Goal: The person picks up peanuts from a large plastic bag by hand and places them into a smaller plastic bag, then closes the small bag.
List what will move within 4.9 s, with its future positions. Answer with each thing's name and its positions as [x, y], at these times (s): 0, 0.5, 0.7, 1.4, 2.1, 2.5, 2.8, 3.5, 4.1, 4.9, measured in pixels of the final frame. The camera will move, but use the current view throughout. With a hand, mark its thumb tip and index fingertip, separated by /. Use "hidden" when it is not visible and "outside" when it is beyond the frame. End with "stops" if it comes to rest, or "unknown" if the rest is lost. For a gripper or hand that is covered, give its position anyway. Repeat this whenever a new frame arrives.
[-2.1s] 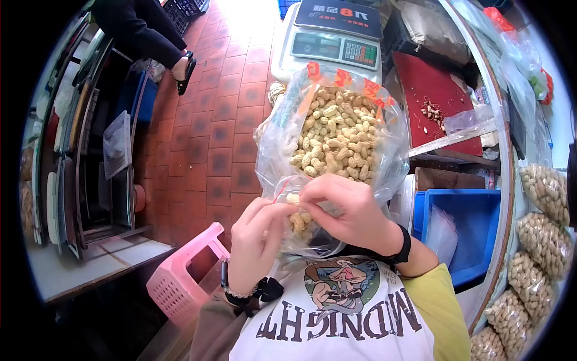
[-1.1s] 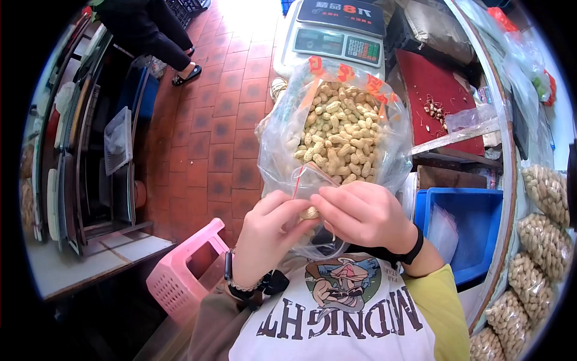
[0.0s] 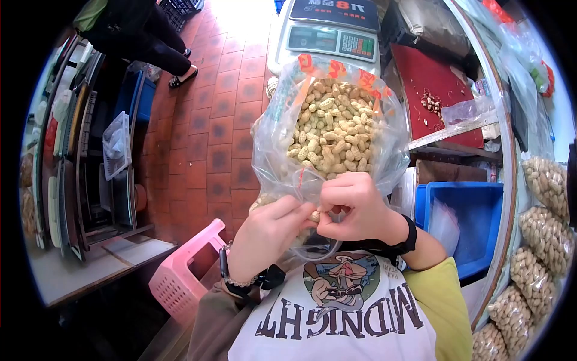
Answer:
small clear zip bag with red strip: [305, 219] [306, 218] [304, 220] [292, 224] [295, 227] [297, 228] [301, 225] [298, 223] [295, 219] [291, 219]
single peanut in shell: [315, 216] [302, 223] hidden hidden hidden hidden hidden hidden hidden hidden
handful of peanuts: hidden hidden hidden hidden hidden hidden [330, 150] [343, 147] [354, 141] [341, 155]
left hand: [310, 223]/[310, 204] [300, 230]/[306, 205] [296, 229]/[304, 205] [256, 210]/[268, 208] [252, 214]/[260, 222] [250, 227]/[268, 232] [258, 226]/[277, 232] [255, 223]/[273, 229] [263, 218]/[278, 225] [258, 216]/[267, 218]
right hand: [324, 212]/[335, 209] [346, 197]/[347, 197] [383, 176]/[381, 180] [423, 98]/[419, 96] [328, 184]/[321, 130] [331, 181]/[312, 146] [330, 174]/[314, 149] [329, 147]/[328, 129] [350, 114]/[334, 125] [339, 116]/[322, 130]

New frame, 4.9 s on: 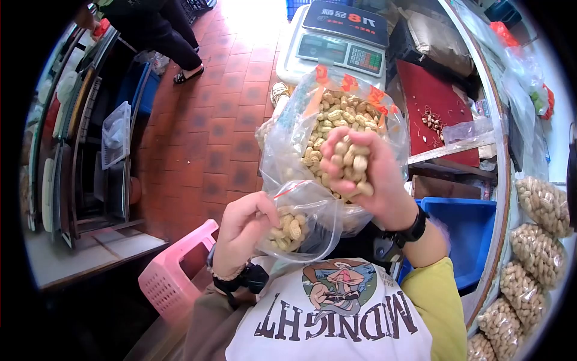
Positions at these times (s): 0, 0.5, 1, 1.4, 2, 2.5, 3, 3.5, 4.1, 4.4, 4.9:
small clear zip bag with red strip: [298, 223] [292, 226] [291, 228] [290, 230] [295, 224] [301, 225] [301, 223] [305, 226] [304, 224] [307, 220] [312, 222]
handful of peanuts: [351, 165] [307, 190] [312, 189] [302, 213] hidden hidden hidden hidden hidden hidden hidden
left hand: [265, 218]/[274, 220] [265, 202]/[270, 203] [264, 201]/[269, 200] [264, 202]/[269, 202] [263, 209]/[277, 214] [296, 230]/[292, 216] [296, 223]/[297, 205] [304, 227]/[304, 212] [302, 221]/[304, 207] [309, 227]/[299, 212] [318, 231]/[305, 218]
right hand: [352, 129]/[335, 140] [306, 166]/[293, 168] [306, 185]/[296, 172] [297, 220]/[279, 203] [296, 226]/[292, 192] [299, 227]/[298, 205] [305, 217]/[300, 202] [312, 213]/[310, 206] [319, 220]/[317, 220] [351, 180]/[350, 174] [324, 225]/[314, 212]

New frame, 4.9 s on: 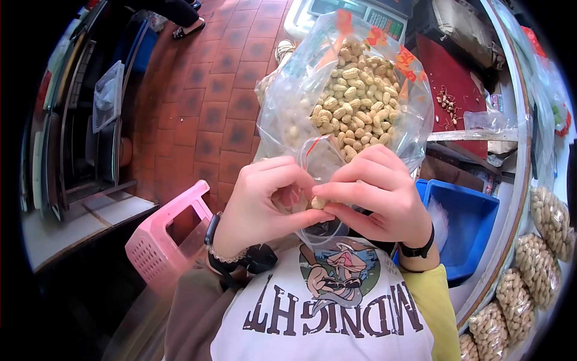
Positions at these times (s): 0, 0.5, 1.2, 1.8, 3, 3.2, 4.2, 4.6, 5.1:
single peanut in shell: [319, 201] [319, 191] [322, 195] [323, 191] [317, 185] stops
left hand: [324, 209]/[309, 191] [321, 202]/[307, 188] [322, 203]/[307, 186] [320, 201]/[313, 183] [310, 190]/[313, 180] [315, 189]/[313, 181] [312, 190]/[315, 182] [314, 186]/[314, 183] [314, 183]/[312, 181]
right hand: [333, 203]/[324, 187] [336, 202]/[330, 187] [334, 199]/[328, 183] [334, 194]/[333, 184] [328, 186]/[334, 177] [326, 187]/[330, 179] [339, 202]/[336, 193] [337, 193]/[340, 185] [338, 195]/[341, 190]

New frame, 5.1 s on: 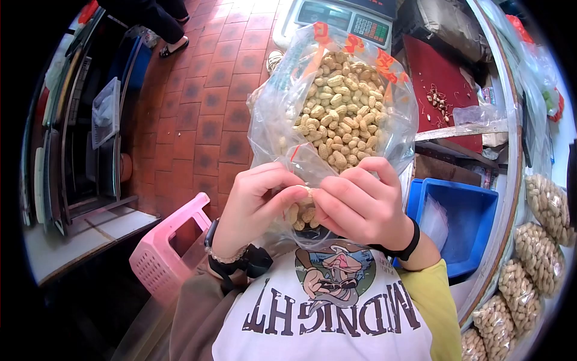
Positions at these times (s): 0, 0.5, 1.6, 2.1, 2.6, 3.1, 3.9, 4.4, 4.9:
small clear zip bag with red strip: [305, 206] [306, 205] [291, 208] [297, 210] [293, 207] [298, 202] [291, 200] [277, 202] [279, 201]
handful of peanuts: hidden hidden hidden hidden [330, 136] [367, 117] [331, 150] [294, 167] [297, 166]
left hand: [302, 188]/[301, 187] [309, 201]/[304, 192] [249, 210]/[266, 208] [259, 205]/[273, 204] [257, 198]/[267, 200] [267, 193]/[279, 195] [263, 172]/[268, 168] [244, 161]/[240, 157] [245, 162]/[240, 156]
right hand: [324, 199]/[326, 193] [329, 188]/[330, 185] [348, 175]/[343, 119] [332, 151]/[303, 112] [333, 159]/[324, 134] [363, 88]/[351, 93] [333, 119]/[313, 123] [292, 167]/[275, 161] [303, 179]/[284, 185]

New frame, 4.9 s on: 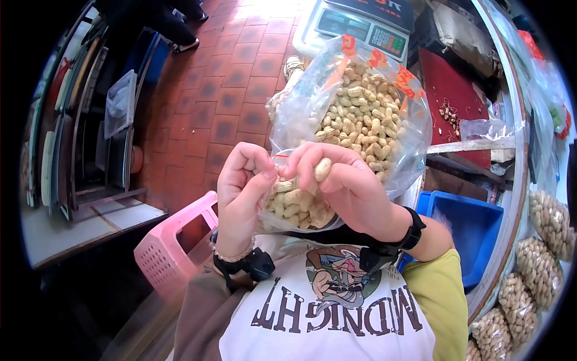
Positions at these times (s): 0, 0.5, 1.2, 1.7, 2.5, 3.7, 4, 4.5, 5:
small clear zip bag with red strip: [299, 202] [304, 207] [292, 200] [281, 210] [297, 208] [289, 205] [296, 206] [288, 219] [285, 200]
handful of peanuts: hidden hidden hidden hidden hidden [378, 134] [383, 131] [301, 179] hidden
left hand: [270, 163]/[265, 157] [271, 180]/[265, 172] [258, 216]/[254, 209] [220, 205]/[211, 175] [249, 190]/[239, 192] [239, 191]/[229, 187] [258, 190]/[252, 191] [244, 180]/[238, 182] [231, 183]/[221, 185]
right hand: [326, 183]/[308, 187] [331, 182]/[294, 199] [360, 180]/[351, 172] [342, 205]/[345, 198] [339, 161]/[334, 106] [381, 110]/[373, 108] [387, 107]/[366, 103] [276, 178]/[263, 162] [339, 147]/[335, 117]

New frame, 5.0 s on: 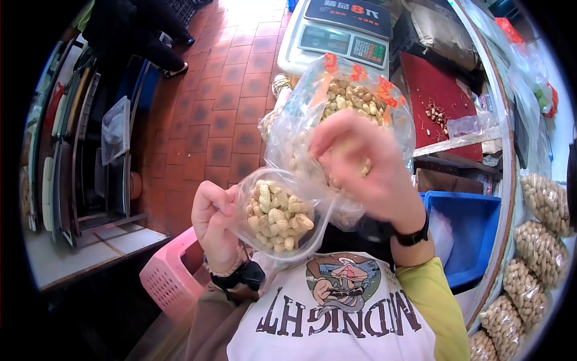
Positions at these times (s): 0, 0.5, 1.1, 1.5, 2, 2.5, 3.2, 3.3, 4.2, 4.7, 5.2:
small clear zip bag with red strip: [280, 215] [294, 219] [290, 222] [289, 223] [291, 219] [291, 218] [280, 226] [274, 226] [276, 225] [270, 219] [282, 219]
handful of peanuts: hidden hidden hidden [328, 161] [356, 132] [363, 133] [283, 215] [276, 216] hidden hidden hidden
left hand: [231, 203]/[221, 206] [250, 213]/[238, 212] [250, 213]/[239, 214] [249, 214]/[239, 213] [253, 212]/[243, 213] [252, 212]/[243, 212] [246, 214]/[240, 216] [241, 214]/[236, 217] [230, 219]/[226, 223] [288, 258]/[280, 171] [291, 239]/[281, 188]
right hand: [322, 163]/[317, 137] [321, 145]/[320, 101] [335, 198]/[320, 168] [332, 186]/[320, 155] [356, 113]/[340, 113] [360, 111]/[342, 120] [269, 236]/[266, 215] [269, 235]/[270, 215] [308, 255]/[300, 216] [313, 227]/[327, 210] [348, 220]/[358, 203]

